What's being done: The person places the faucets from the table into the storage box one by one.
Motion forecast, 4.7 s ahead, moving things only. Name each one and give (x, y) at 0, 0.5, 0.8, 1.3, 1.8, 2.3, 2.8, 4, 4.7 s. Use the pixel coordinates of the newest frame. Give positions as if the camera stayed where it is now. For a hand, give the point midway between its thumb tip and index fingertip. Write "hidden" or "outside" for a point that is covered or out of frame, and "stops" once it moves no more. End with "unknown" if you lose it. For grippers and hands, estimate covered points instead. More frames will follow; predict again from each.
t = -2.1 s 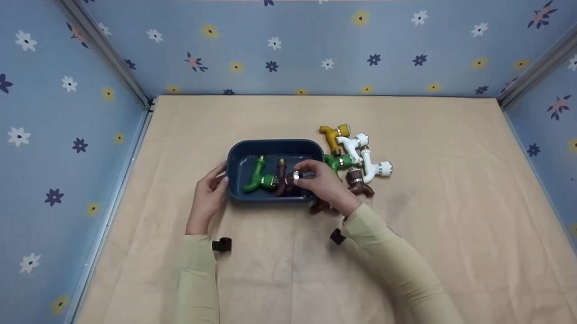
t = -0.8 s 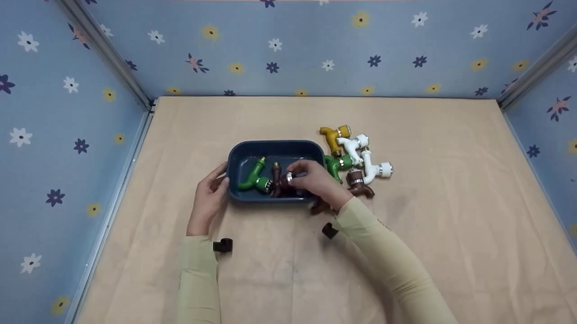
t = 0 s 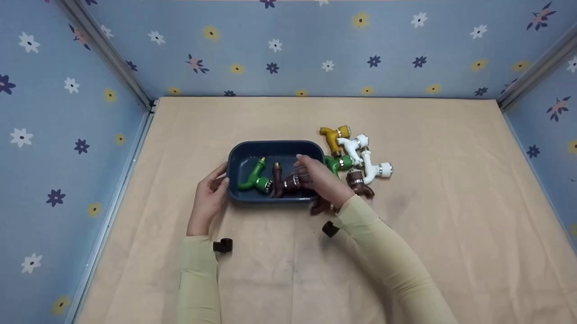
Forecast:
right hand: (289, 157) (291, 156) (290, 157) (291, 156) (307, 154) (328, 155) (345, 155) (384, 156) (400, 158)

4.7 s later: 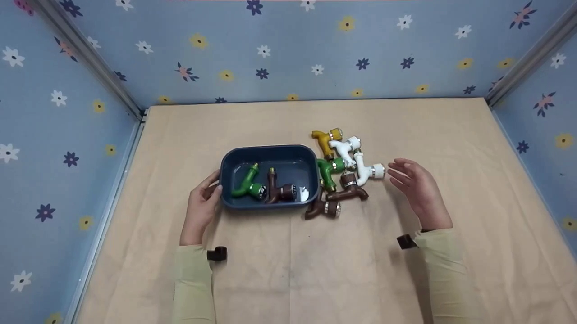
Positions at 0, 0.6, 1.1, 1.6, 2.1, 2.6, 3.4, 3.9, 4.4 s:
right hand: (392, 159) (391, 161) (387, 160) (384, 159) (382, 157) (379, 157) (376, 156) (372, 158) (373, 161)

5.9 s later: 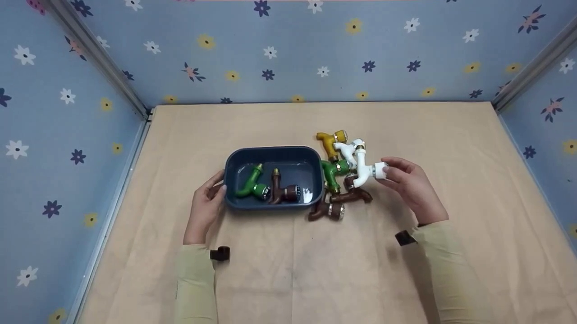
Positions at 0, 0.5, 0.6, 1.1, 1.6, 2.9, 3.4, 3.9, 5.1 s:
white faucet: (366, 170) (352, 169) (349, 170) (338, 172) (323, 172) (293, 179) (284, 182) (276, 184) (261, 187)
right hand: (375, 161) (361, 160) (359, 160) (346, 161) (333, 162) (302, 167) (290, 171) (282, 173) (265, 176)

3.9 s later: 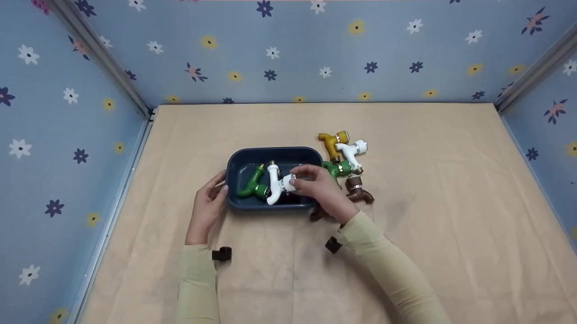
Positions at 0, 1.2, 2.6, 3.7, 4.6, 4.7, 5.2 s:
white faucet: (278, 184) (263, 188) (250, 188) stops
right hand: (284, 174) (266, 176) (258, 173) (269, 167) (283, 164) (286, 163) (299, 161)

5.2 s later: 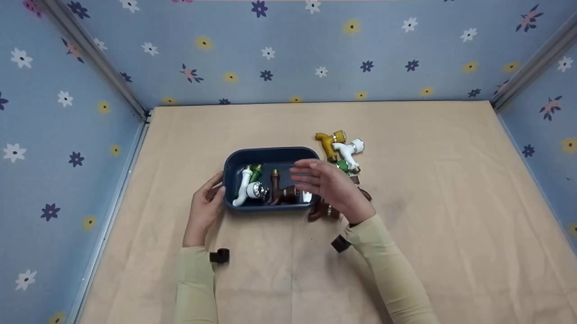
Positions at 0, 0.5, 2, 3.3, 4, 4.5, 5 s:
right hand: (296, 161) (309, 159) (357, 157) (366, 171) (361, 183) (357, 187) (355, 188)

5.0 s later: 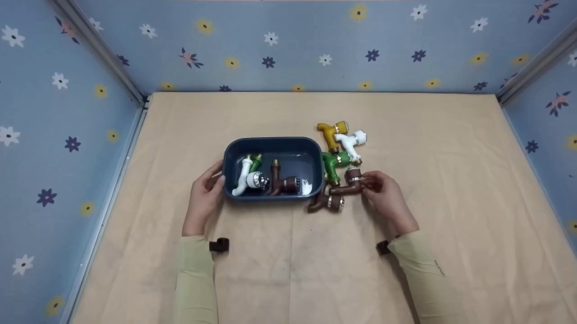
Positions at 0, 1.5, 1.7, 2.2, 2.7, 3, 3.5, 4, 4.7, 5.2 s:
brown faucet: (354, 184) (356, 186) (358, 186) (368, 188) (372, 188) (371, 186) (367, 183) (360, 178) (336, 168) (326, 165)
right hand: (356, 180) (360, 180) (363, 181) (374, 183) (378, 184) (377, 184) (372, 179) (366, 174) (342, 163) (331, 159)

